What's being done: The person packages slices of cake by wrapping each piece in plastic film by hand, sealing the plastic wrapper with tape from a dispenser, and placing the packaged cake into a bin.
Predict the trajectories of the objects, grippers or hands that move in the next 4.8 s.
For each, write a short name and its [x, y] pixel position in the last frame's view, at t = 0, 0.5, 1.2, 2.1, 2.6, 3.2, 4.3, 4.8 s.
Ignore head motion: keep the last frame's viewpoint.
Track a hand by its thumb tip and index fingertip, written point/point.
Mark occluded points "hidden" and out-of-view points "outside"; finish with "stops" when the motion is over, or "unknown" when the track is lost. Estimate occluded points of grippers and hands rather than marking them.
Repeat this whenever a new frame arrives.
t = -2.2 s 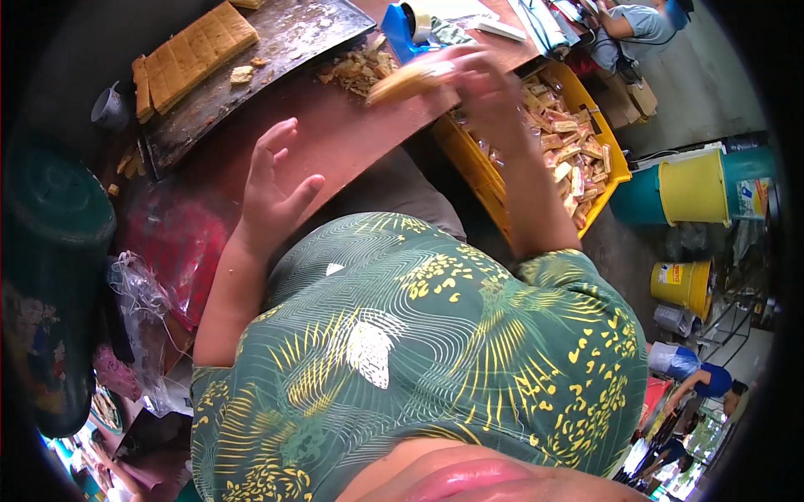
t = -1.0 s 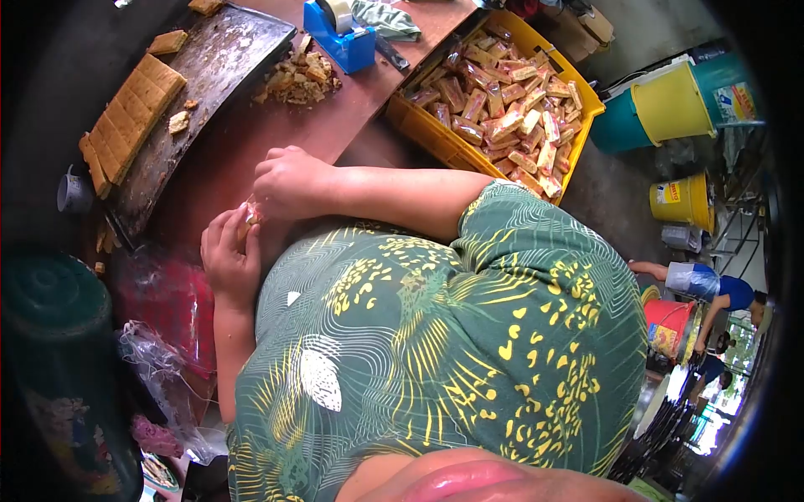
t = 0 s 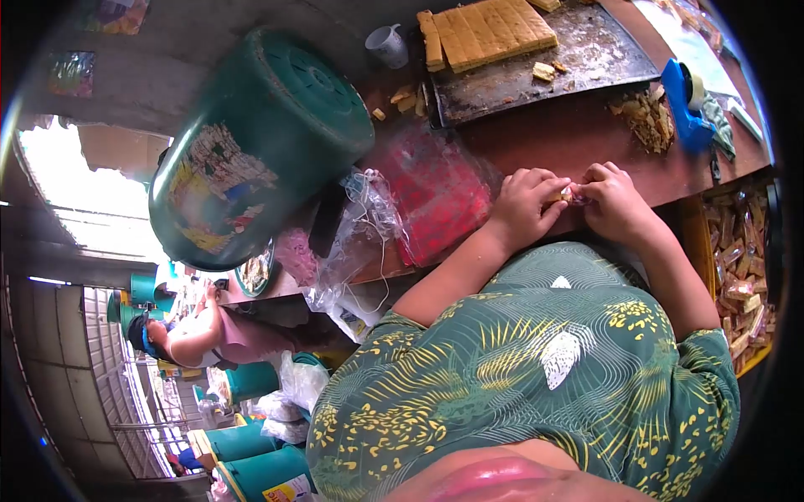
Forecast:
cake slice in clear wrapper: [568, 195] [559, 192] [556, 188] [564, 164] [572, 182] [579, 194] [571, 180] [601, 183]
left hand: [559, 206]/[563, 183] [553, 201]/[558, 180] [552, 205]/[549, 175] [563, 175]/[556, 147] [560, 149]/[566, 141] [570, 171]/[575, 158] [585, 197]/[583, 161] [597, 202]/[595, 155]
right hand: [585, 208]/[578, 197] [575, 197]/[575, 190] [571, 204]/[567, 194] [577, 181]/[569, 160] [694, 124]/[712, 103] [702, 138]/[707, 145] [572, 189]/[578, 195] [603, 213]/[599, 181]

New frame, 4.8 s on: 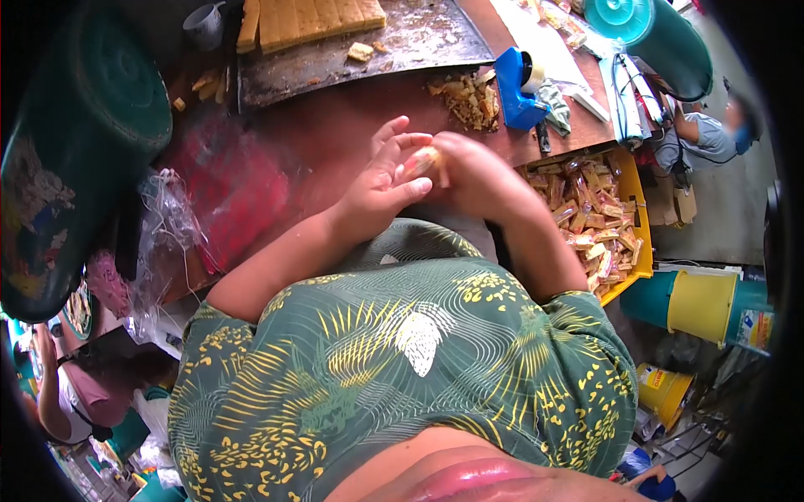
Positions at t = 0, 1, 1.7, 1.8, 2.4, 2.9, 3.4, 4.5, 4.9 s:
golden cake slice: [253, 35] [253, 35] [266, 27] [266, 25] [262, 26] [376, 123] [448, 133] [455, 108] [454, 108]
right hand: [425, 191]/[420, 159] [610, 53]/[604, 28] [428, 165]/[422, 151] [428, 164]/[421, 152] [427, 168]/[423, 160] [402, 147]/[393, 111] [450, 148]/[461, 125] [470, 117]/[450, 111] [469, 116]/[451, 110]

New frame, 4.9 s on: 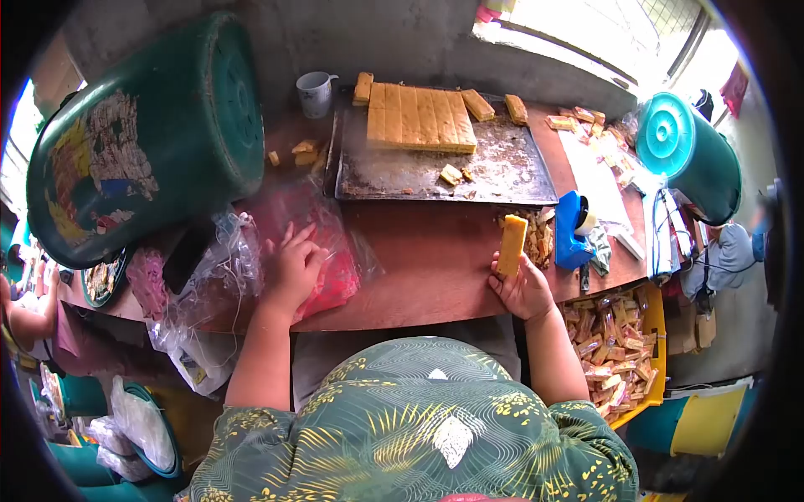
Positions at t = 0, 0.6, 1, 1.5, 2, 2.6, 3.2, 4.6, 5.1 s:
golden cake slice: [511, 246] [509, 246] [510, 248] [510, 247] [507, 248] [440, 266] [440, 283] stops
clear plastic wrapper sheet with red print: hidden [319, 246] [321, 247] [416, 217] [422, 280] [429, 278] [436, 277] [440, 285] [440, 284]
left hand: [328, 253]/[319, 257] [322, 253]/[318, 256] [325, 252]/[318, 254] [439, 267]/[435, 260] [409, 299]/[394, 254] unknown
right hand: [523, 255]/[508, 247] [522, 256]/[506, 244] [521, 258]/[507, 248] [523, 257]/[508, 246] [512, 261]/[503, 247] [446, 282]/[450, 256] [451, 341]/[444, 336] [476, 281]/[473, 281] [474, 287]/[485, 281]

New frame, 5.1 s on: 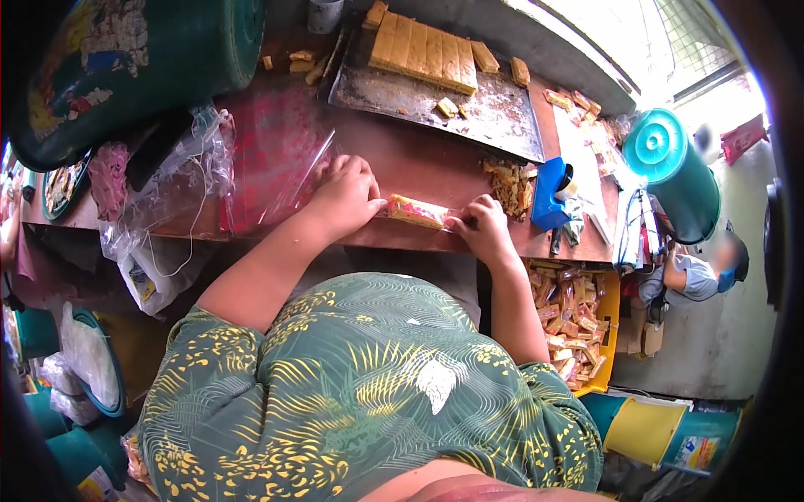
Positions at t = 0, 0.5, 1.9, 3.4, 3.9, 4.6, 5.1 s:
golden cake slice: [418, 213] [419, 213] [441, 220] [448, 228] [452, 228] [523, 185] hidden
clear plastic wrapper sheet with red print: [418, 211] [419, 212] [440, 220] [447, 229] [451, 228] [522, 185] hidden
left hand: [380, 199]/[371, 198] [381, 207]/[377, 206] [435, 248]/[444, 195] [425, 231]/[432, 208] [436, 235]/[441, 212] [431, 240]/[435, 223] [271, 337]/[279, 339]
right hand: [451, 222]/[463, 218] [455, 223]/[450, 219] [567, 196]/[560, 199] [571, 197]/[565, 204] [495, 213]/[492, 218] [520, 211]/[525, 206] [463, 349]/[448, 352]

